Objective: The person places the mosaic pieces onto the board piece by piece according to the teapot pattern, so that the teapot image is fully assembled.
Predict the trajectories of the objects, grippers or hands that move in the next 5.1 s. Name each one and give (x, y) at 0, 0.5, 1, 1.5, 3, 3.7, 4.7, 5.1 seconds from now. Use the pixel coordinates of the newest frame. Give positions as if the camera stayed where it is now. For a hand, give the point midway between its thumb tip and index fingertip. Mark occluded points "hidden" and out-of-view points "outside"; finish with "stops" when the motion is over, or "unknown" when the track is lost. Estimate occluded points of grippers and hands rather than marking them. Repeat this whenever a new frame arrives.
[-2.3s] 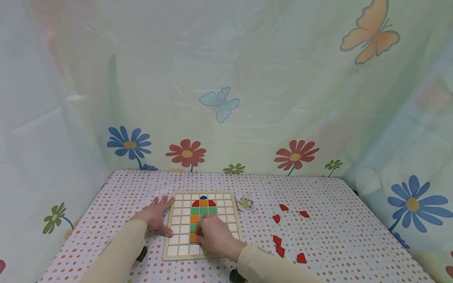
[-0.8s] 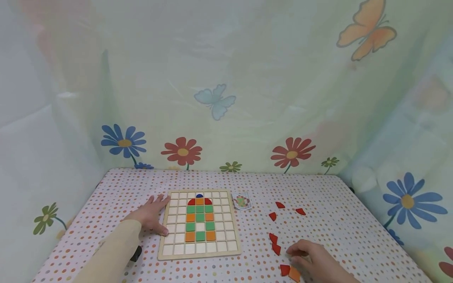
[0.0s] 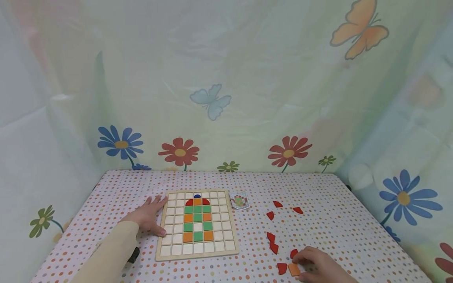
orange square tile: (294, 270) (294, 268) (259, 241) (226, 229) (199, 226) stops
right hand: (303, 269) (303, 266) (269, 244) (237, 231) (209, 228) (207, 229) (207, 228) (211, 226)

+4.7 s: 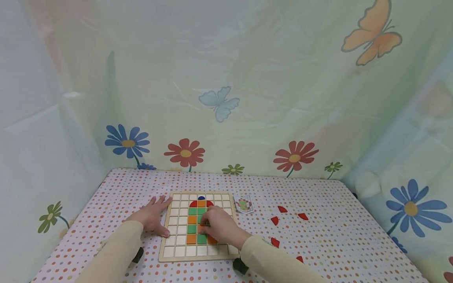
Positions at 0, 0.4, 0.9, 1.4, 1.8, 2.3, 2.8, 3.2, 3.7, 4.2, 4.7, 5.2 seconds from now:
red quarter-circle tile: (275, 221) (275, 221) (275, 221) (275, 221) (275, 221) (275, 221) (275, 221) (275, 221) (275, 220) (274, 219) (263, 215) (229, 209)
right hand: (210, 230) (215, 228) (226, 224) (264, 217) (256, 218) (227, 224) (238, 215) (273, 208) (285, 220) (285, 222) (272, 217) (239, 211)

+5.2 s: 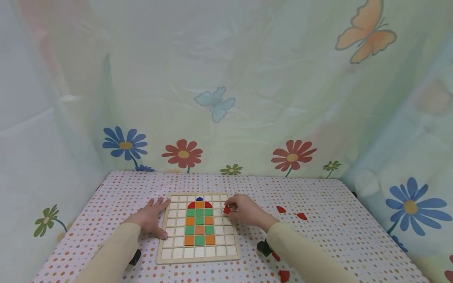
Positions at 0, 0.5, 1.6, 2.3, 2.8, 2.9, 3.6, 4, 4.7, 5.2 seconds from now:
red quarter-circle tile: (227, 210) (218, 211) stops
red quarter-circle tile: (281, 209) (281, 209) (281, 209) (281, 209) (281, 209) (281, 209) (282, 209) (281, 213) (278, 214) (245, 212)
right hand: (237, 212) (227, 213) (232, 210) (267, 201) (294, 206) (298, 206) (290, 212) (290, 215) (286, 215) (255, 214)

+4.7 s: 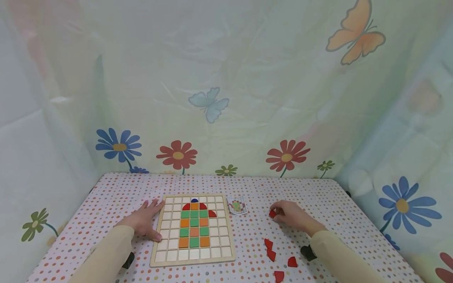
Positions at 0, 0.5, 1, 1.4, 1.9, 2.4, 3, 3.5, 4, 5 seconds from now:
red quarter-circle tile: (273, 214) (240, 213) (232, 210) (224, 220) stops
right hand: (281, 215) (250, 214) (241, 213) (234, 222) (231, 223) (235, 221) (241, 221) (270, 234) (276, 244) (275, 245)

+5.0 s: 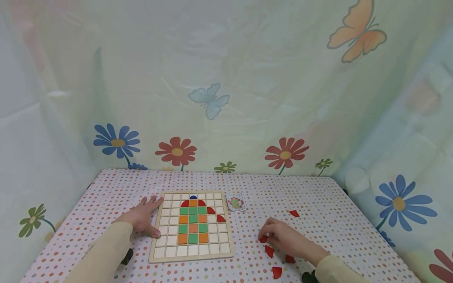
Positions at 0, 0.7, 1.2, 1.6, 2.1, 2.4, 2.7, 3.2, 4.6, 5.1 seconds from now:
red quarter-circle tile: (263, 238) (261, 237) (261, 236) (259, 235) (230, 228) (225, 228) (223, 227) stops
right hand: (273, 242) (269, 241) (271, 238) (268, 238) (241, 231) (235, 231) (233, 231) (236, 230) (233, 223) (234, 223)

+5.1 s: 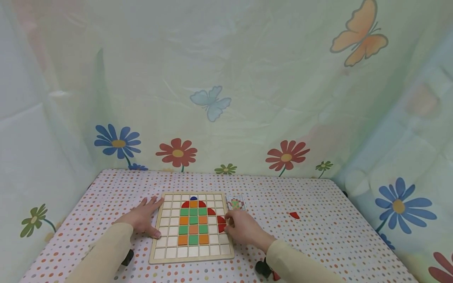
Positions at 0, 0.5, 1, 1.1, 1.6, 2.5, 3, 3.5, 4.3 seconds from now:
red quarter-circle tile: (269, 254) (269, 254) (269, 254) (268, 251) (268, 252) (262, 252) (262, 251) (237, 243) (214, 238)
right hand: (235, 225) (254, 230) (274, 248) (276, 252) (280, 255) (271, 254) (271, 254) (246, 248) (223, 242)

